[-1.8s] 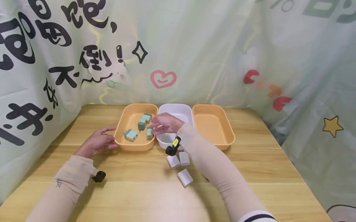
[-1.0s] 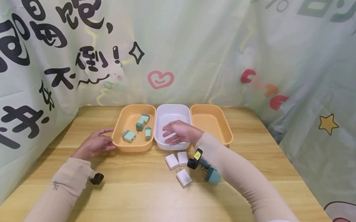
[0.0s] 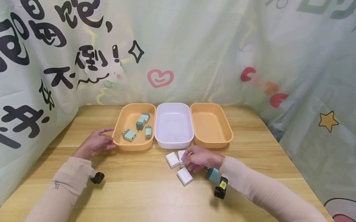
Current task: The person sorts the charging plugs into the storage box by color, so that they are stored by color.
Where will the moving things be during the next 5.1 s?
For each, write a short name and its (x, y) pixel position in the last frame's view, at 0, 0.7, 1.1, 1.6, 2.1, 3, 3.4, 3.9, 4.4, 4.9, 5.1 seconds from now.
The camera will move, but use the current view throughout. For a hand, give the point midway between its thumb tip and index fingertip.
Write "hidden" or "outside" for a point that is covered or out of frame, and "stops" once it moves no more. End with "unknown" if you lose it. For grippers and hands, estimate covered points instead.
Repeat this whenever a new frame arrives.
white charging plug: (185, 176) (185, 176) (185, 171) (185, 170) (186, 168) (183, 152) (182, 143) (180, 134) (180, 127) (180, 122) (181, 121)
right hand: (186, 162) (188, 171) (188, 168) (188, 170) (187, 169) (184, 150) (183, 141) (182, 131) (183, 125) (184, 120) (184, 119)

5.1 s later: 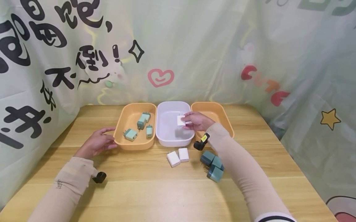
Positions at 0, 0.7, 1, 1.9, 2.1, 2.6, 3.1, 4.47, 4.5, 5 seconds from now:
white charging plug: (181, 120) (181, 121) (180, 120) (168, 125) stops
right hand: (185, 118) (184, 118) (184, 119) (185, 118) (185, 118) (187, 124) (191, 133) (186, 154) (186, 154) (188, 157)

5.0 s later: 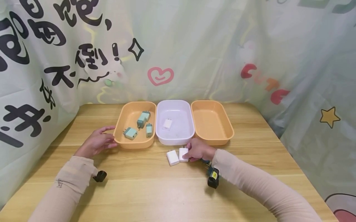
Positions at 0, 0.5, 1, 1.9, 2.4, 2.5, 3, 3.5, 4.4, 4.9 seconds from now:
white charging plug: (184, 155) (183, 156) (185, 155) (186, 147) (185, 140) (185, 138) (185, 129) (185, 122) (184, 118) (176, 128)
right hand: (188, 156) (188, 155) (188, 153) (187, 145) (187, 138) (187, 135) (187, 126) (188, 120) (187, 117) (188, 117)

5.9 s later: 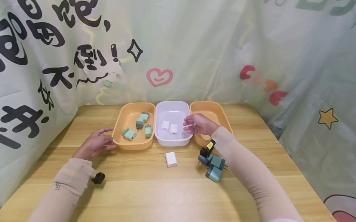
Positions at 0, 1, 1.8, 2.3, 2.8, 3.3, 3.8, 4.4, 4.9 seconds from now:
white charging plug: (171, 159) (171, 159) (171, 160) (171, 160) (170, 161) (172, 160) (172, 149) (173, 131) (176, 121)
right hand: (188, 120) (184, 137) (175, 155) (175, 160) (174, 160) (173, 159) (174, 147) (175, 129) (179, 119)

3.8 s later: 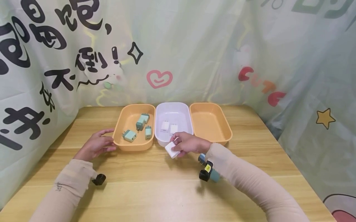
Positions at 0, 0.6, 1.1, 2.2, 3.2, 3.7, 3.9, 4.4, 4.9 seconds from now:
white charging plug: (172, 150) (173, 131) (176, 122) (177, 115) (170, 117) stops
right hand: (174, 148) (175, 129) (179, 120) (181, 114) (185, 116) (194, 122) (199, 126) (210, 137) (218, 148)

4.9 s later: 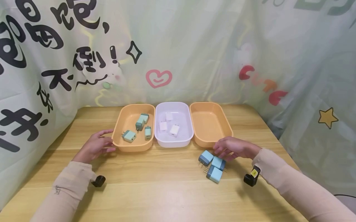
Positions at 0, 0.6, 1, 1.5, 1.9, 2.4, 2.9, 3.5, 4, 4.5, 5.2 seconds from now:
blue two-tone charging plug: (219, 163) (218, 163) (218, 163) (218, 163) (218, 163) (220, 163) (221, 159) (220, 148) (218, 136) (216, 129) (215, 123)
right hand: (218, 148) (220, 159) (220, 164) (220, 164) (220, 165) (221, 163) (220, 158) (221, 147) (219, 134) (219, 127) (219, 121)

